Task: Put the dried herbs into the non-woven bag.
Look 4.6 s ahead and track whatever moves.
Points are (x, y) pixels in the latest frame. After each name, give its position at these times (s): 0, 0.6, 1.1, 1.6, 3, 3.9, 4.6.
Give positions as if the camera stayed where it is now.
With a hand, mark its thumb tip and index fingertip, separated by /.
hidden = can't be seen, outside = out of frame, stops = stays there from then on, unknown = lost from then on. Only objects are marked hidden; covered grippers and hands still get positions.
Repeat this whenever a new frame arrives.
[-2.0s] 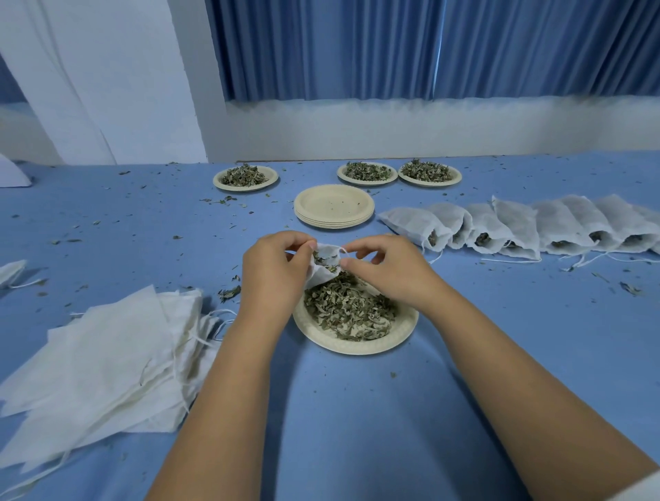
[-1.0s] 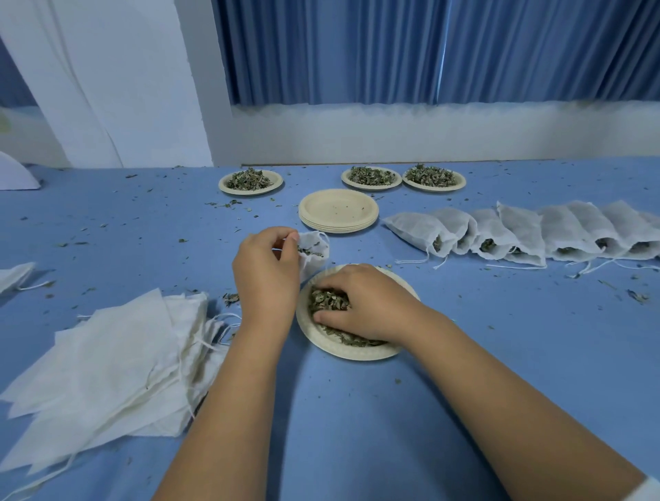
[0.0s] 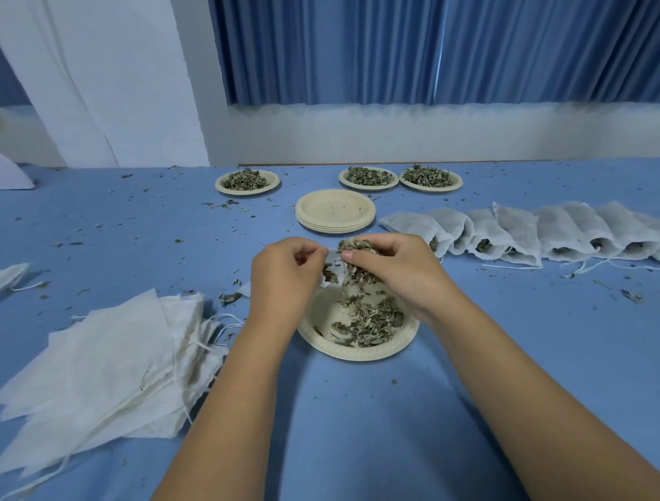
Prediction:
white non-woven drawstring bag: (330, 275) (252, 286) (253, 292) (258, 286) (336, 264) (311, 260) (320, 261)
bunch of dried herbs: (357, 264) (347, 278) (343, 272) (364, 321) (364, 321) (364, 321) (350, 318)
left hand: (321, 246)/(327, 254) (333, 253)/(340, 258) (330, 249)/(334, 255) (340, 249)/(347, 256) (322, 240)/(329, 245) (288, 229)/(297, 233) (300, 234)/(307, 239)
right hand: (341, 253)/(341, 244) (345, 269)/(345, 257) (345, 257)/(335, 254) (340, 264)/(346, 257) (344, 268)/(349, 265) (361, 271)/(355, 269) (356, 339)/(342, 291)

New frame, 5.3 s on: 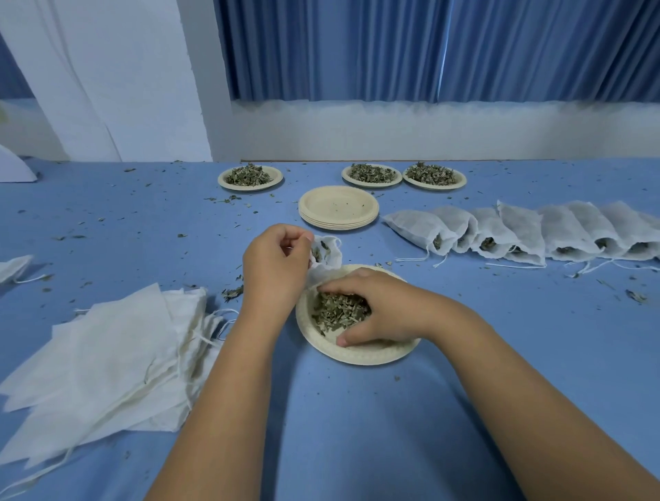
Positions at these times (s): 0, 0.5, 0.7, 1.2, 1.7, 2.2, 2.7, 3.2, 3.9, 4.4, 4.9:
white non-woven drawstring bag: (324, 257) (323, 258) (323, 257) (338, 270) (274, 289) (268, 292) (356, 283) (324, 255) (341, 273) (327, 264) (345, 276)
bunch of dried herbs: (341, 312) (337, 314) (363, 293) (363, 264) (369, 282) (360, 277) (360, 296) (341, 256) (344, 255) (336, 252) (343, 320)
left hand: (305, 230)/(312, 236) (305, 232)/(311, 238) (306, 232)/(313, 238) (332, 239)/(339, 245) (352, 253)/(359, 260) (343, 246)/(352, 252) (357, 253)/(364, 259) (312, 230)/(321, 236) (337, 242)/(343, 247) (316, 234)/(323, 240) (343, 244)/(350, 251)
right hand: (335, 340)/(316, 285) (325, 326)/(314, 321) (341, 298)/(331, 292) (348, 266)/(357, 247) (352, 271)/(359, 263) (348, 259)/(357, 249) (351, 277)/(349, 272) (365, 250)/(364, 256) (342, 261)/(345, 255) (357, 249)/(359, 253) (348, 265)/(339, 265)

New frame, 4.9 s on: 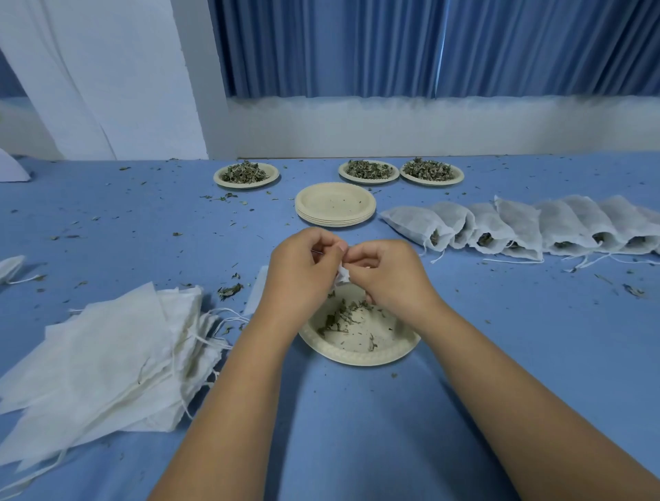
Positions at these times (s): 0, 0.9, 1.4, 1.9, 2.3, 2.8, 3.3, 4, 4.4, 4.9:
white non-woven drawstring bag: (341, 274) (339, 263) (316, 251) (319, 252) (320, 251) (337, 262) (341, 274) (330, 262) stops
bunch of dried herbs: (342, 317) (342, 317) (342, 317) (337, 321) (336, 320) (348, 254) hidden hidden hidden hidden
left hand: (339, 241)/(346, 248) (334, 237)/(339, 245) (295, 221)/(304, 226) (299, 222)/(307, 226) (301, 225)/(308, 229) (327, 235)/(334, 241) (337, 241)/(346, 246) (312, 232)/(320, 240) (318, 232)/(325, 240) (322, 227)/(330, 235)
right hand: (344, 262)/(336, 263) (345, 265)/(342, 286) (347, 298)/(353, 293) (323, 336)/(316, 305) (323, 329)/(314, 330) (347, 242)/(343, 235) (349, 270)/(336, 266) (366, 347)/(354, 336) (347, 261)/(353, 253) (342, 258)/(329, 248)

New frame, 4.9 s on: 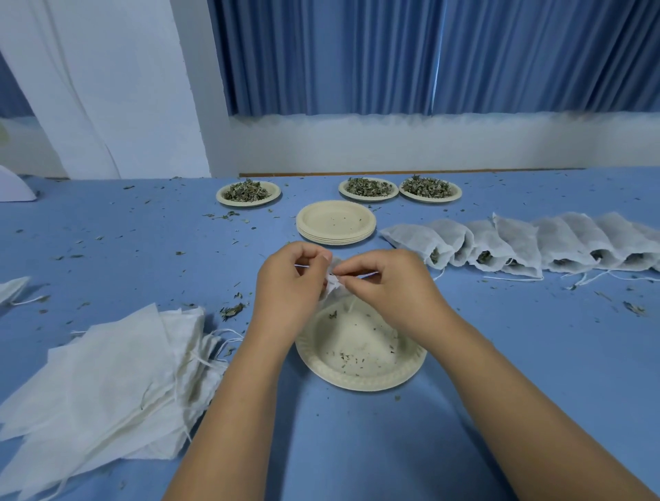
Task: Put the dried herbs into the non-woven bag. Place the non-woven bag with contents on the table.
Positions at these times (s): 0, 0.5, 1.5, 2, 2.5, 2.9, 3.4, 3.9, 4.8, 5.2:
white non-woven drawstring bag: (332, 284) (335, 283) (482, 213) stops
white non-woven drawstring bag: (119, 367) (119, 367) (119, 367) (119, 367) (119, 367) (119, 367) (119, 367) (119, 367) (119, 367) (180, 344)
beige paper plate: (361, 340) (361, 340) (369, 325) (365, 275) (347, 243) (336, 212) (338, 216) stops
beige paper plate: (368, 190) (368, 190) (368, 190) (368, 190) (368, 190) (368, 190) (363, 181) (359, 173) (313, 329) (314, 331)
bunch of dried herbs: (367, 187) (367, 187) (367, 187) (367, 187) (367, 187) (367, 187) (363, 179) (358, 170) (314, 323) (313, 325)
left hand: (323, 248)/(331, 256) (330, 251)/(336, 262) (313, 302)/(316, 297) (310, 267)/(313, 268) (300, 245)/(302, 249) (303, 207)/(300, 222) (324, 215)/(322, 230) (310, 210)/(313, 211) (193, 304)/(176, 305) (191, 289)/(178, 301)
right hand: (343, 278)/(331, 268) (331, 305)/(321, 300) (504, 223)/(496, 240) (489, 234)/(486, 232) (404, 230)/(400, 250) (379, 216)/(381, 215) unknown

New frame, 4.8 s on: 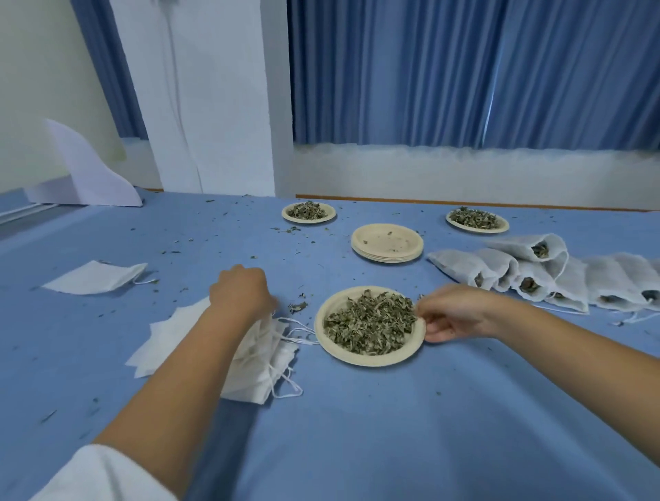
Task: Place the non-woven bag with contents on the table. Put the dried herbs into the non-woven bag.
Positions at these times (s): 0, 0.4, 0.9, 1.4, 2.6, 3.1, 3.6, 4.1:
white non-woven drawstring bag: (191, 331) (245, 335) (321, 291) (320, 238) (343, 308) (350, 304) (349, 306) (351, 300)
bunch of dried herbs: (369, 322) (369, 324) (369, 324) (369, 324) (371, 285) (378, 303) (373, 302) (372, 300)
left hand: (270, 297)/(259, 295) (270, 285)/(260, 293) (343, 240)/(333, 236) (301, 223)/(307, 220) (346, 284)/(354, 291) (363, 278)/(373, 279) (362, 281)/(367, 283) (362, 275)/(369, 277)
right hand: (412, 319)/(413, 317) (421, 291)/(426, 297) (334, 258)/(330, 263) (365, 300)/(364, 280) (374, 276)/(369, 262) (372, 296)/(366, 283) (375, 286)/(367, 285) (364, 286)/(359, 284)

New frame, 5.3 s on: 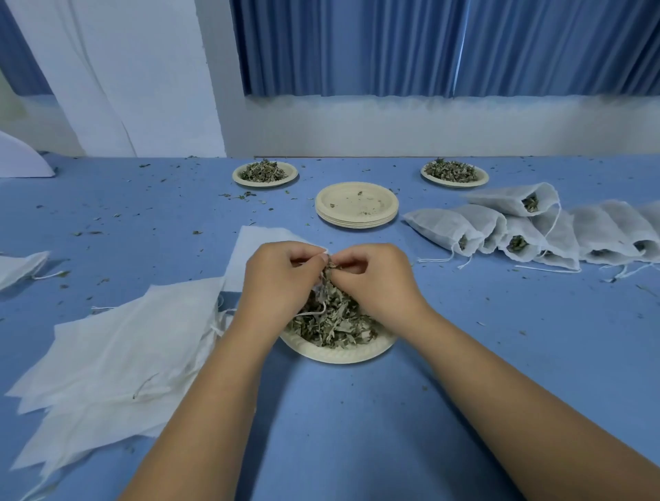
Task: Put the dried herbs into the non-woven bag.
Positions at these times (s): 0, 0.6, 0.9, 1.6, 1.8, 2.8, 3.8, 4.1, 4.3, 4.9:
white non-woven drawstring bag: (253, 253) (310, 274) (307, 275) (316, 276) (335, 281) (317, 274) (290, 261) (296, 264) (293, 261) (310, 275)
bunch of dried herbs: (330, 284) (334, 274) (332, 269) (331, 262) (334, 321) (334, 321) (331, 304) (332, 305) (336, 285) (335, 256)
left hand: (323, 252)/(333, 254) (310, 242)/(321, 242) (308, 242)/(318, 244) (314, 241)/(324, 244) (337, 254)/(349, 257) (316, 241)/(324, 244) (269, 231)/(282, 228) (283, 232)/(295, 234) (279, 232)/(291, 231) (305, 246)/(316, 249)
right hand: (331, 270)/(324, 263) (321, 257)/(322, 256) (320, 253)/(320, 259) (325, 263)/(338, 253) (333, 271)/(341, 265) (320, 266)/(314, 264) (323, 315)/(311, 278) (321, 312)/(310, 292) (327, 285)/(323, 269) (325, 253)/(330, 240)

